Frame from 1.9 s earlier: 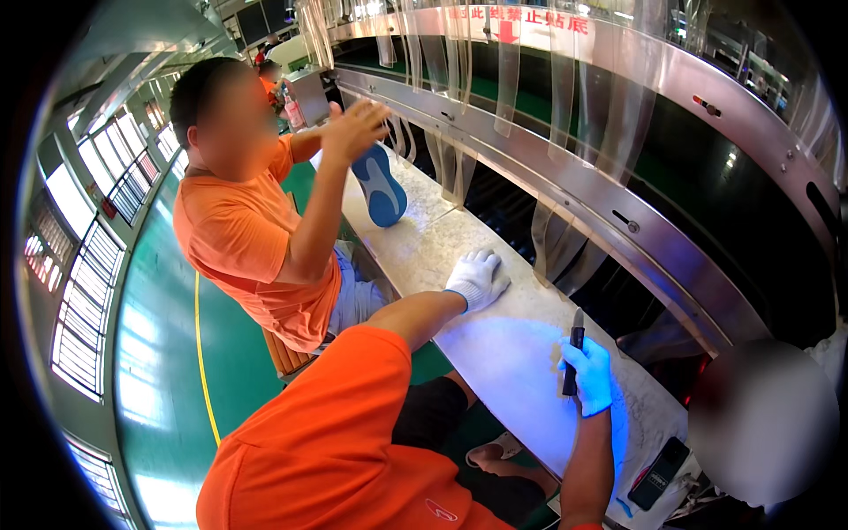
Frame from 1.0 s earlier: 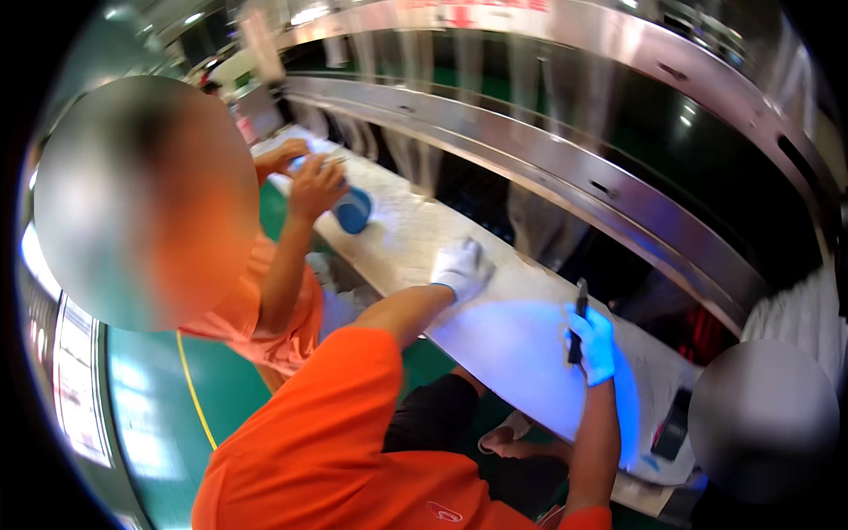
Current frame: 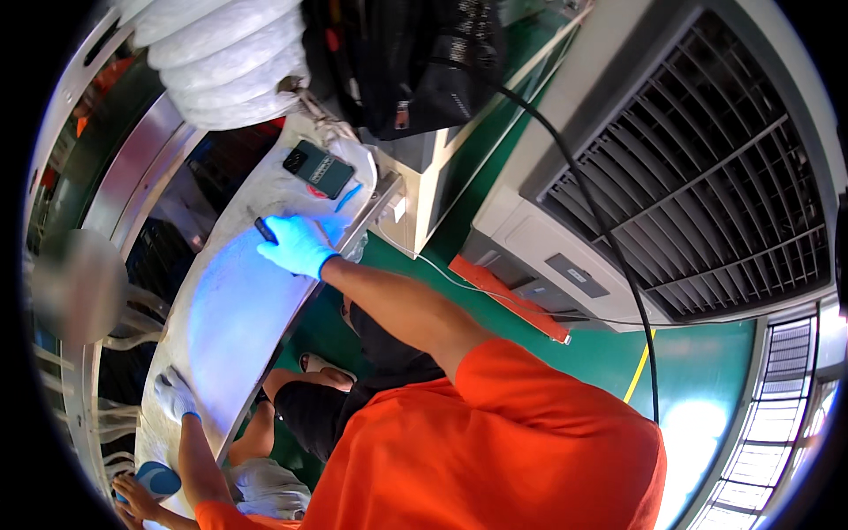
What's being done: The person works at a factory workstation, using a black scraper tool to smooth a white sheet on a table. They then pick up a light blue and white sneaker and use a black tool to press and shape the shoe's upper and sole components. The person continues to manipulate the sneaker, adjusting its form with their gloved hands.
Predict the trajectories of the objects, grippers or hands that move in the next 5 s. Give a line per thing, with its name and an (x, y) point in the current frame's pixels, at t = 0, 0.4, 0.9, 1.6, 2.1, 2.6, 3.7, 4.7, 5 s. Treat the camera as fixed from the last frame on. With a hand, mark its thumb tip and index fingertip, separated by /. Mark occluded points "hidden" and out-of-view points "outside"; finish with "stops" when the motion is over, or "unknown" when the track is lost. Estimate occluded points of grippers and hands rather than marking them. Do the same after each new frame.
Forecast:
black-handled scraper knife: (269, 236) (258, 239) (243, 247) (244, 247) (267, 230) (275, 215) (269, 222) (275, 228) (268, 251)
left hand: (167, 367)/(160, 376) (154, 370)/(153, 378) (161, 390)/(165, 395) (165, 354)/(163, 359) (184, 337)/(181, 338) (187, 335)/(186, 333) (185, 329)/(188, 332) (243, 278)/(234, 269) (251, 266)/(232, 239)
right hand: (262, 249)/(274, 236) (261, 252)/(257, 233) (249, 254)/(248, 252) (246, 253)/(243, 238) (267, 246)/(272, 243) (270, 231)/(276, 204) (265, 234)/(270, 216) (267, 225)/(272, 214) (270, 231)/(270, 227)

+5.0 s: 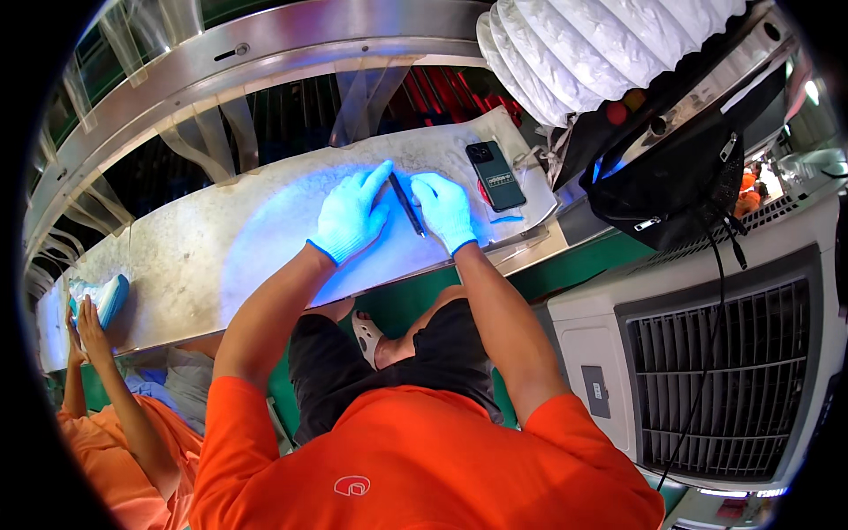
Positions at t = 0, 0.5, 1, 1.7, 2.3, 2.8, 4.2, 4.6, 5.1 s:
smartphone in dark green case: (494, 176) (494, 176) (506, 172) (517, 150) (505, 158) (500, 160) (507, 167) (489, 168) (500, 178)
left hand: (385, 202)/(386, 165) (384, 203)/(390, 186) (384, 187)/(388, 177) (382, 189)/(386, 176) (385, 189)/(389, 177) (384, 190)/(388, 177) (385, 190)/(389, 178) (393, 189)/(396, 177) (431, 251)/(442, 214)
right hand: (416, 186)/(415, 182) (417, 189)/(423, 178) (499, 184)/(522, 159) (502, 161)/(533, 141) (531, 166)/(503, 140) (527, 165)/(500, 144) (497, 179)/(510, 162) (489, 169)/(498, 146) (445, 159)/(453, 147)

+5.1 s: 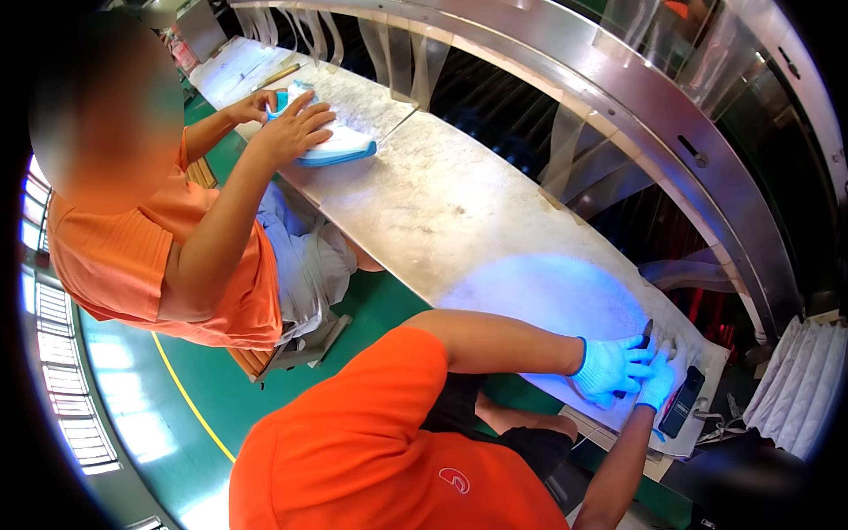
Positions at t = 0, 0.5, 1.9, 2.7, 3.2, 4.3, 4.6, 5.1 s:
black-handled scraper knife: (640, 348) (624, 337) (603, 321) (606, 309) (611, 319) stops
left hand: (606, 403)/(637, 388) (614, 372)/(628, 350) (589, 329)/(603, 310) (596, 316)/(607, 297) (603, 324)/(612, 308) (601, 331)/(605, 313) stops
right hand: (669, 344)/(679, 339) (673, 336)/(677, 340) (667, 318)/(667, 324) (667, 322)/(667, 327) (671, 327)/(673, 334) stops

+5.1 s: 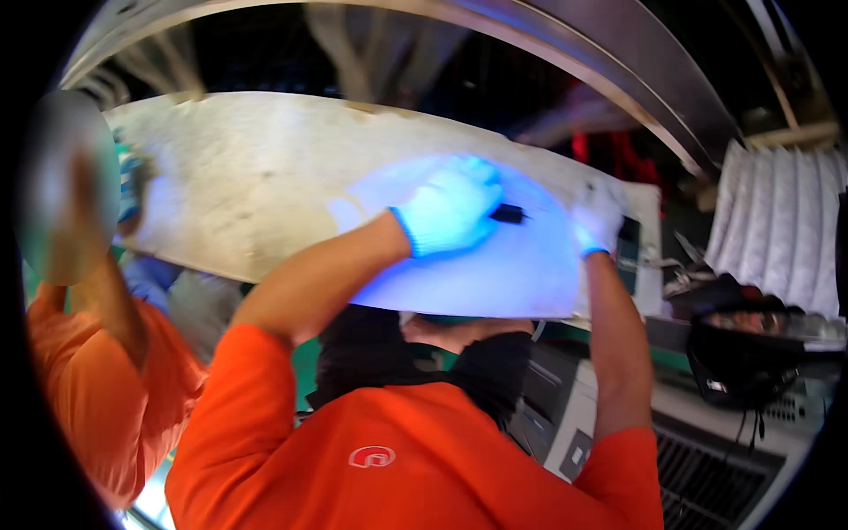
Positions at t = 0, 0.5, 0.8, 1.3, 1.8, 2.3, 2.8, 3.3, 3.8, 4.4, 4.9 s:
black-handled scraper knife: (496, 212) (496, 213) (493, 212) (483, 207) (493, 216) (489, 208) (499, 210) (514, 215) (513, 220) (510, 218) (509, 211)
right hand: (581, 183)/(587, 186) (581, 183)/(588, 187) (580, 181)/(586, 183) (572, 178)/(576, 183) (567, 174)/(572, 179) (566, 174)/(570, 178) (565, 175)/(570, 177) (567, 181)/(570, 187) (576, 181)/(581, 187) stops

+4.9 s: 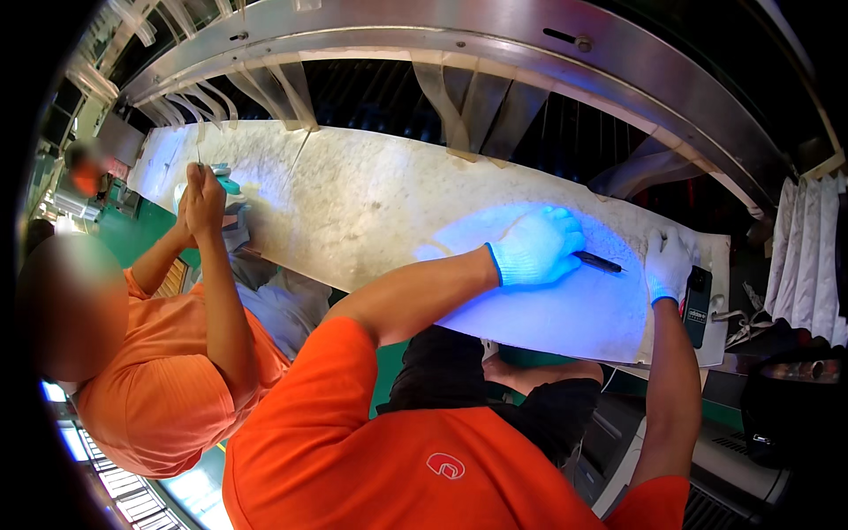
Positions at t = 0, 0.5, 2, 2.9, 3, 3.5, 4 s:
black-handled scraper knife: (588, 258) (591, 253) (582, 252) (578, 248) (578, 245) (588, 230) (588, 226)
left hand: (576, 263)/(577, 246) (569, 260)/(572, 244) (566, 257)/(570, 240) (543, 242)/(552, 226) (544, 241)/(554, 224) (559, 229)/(563, 217) (564, 235)/(565, 217)

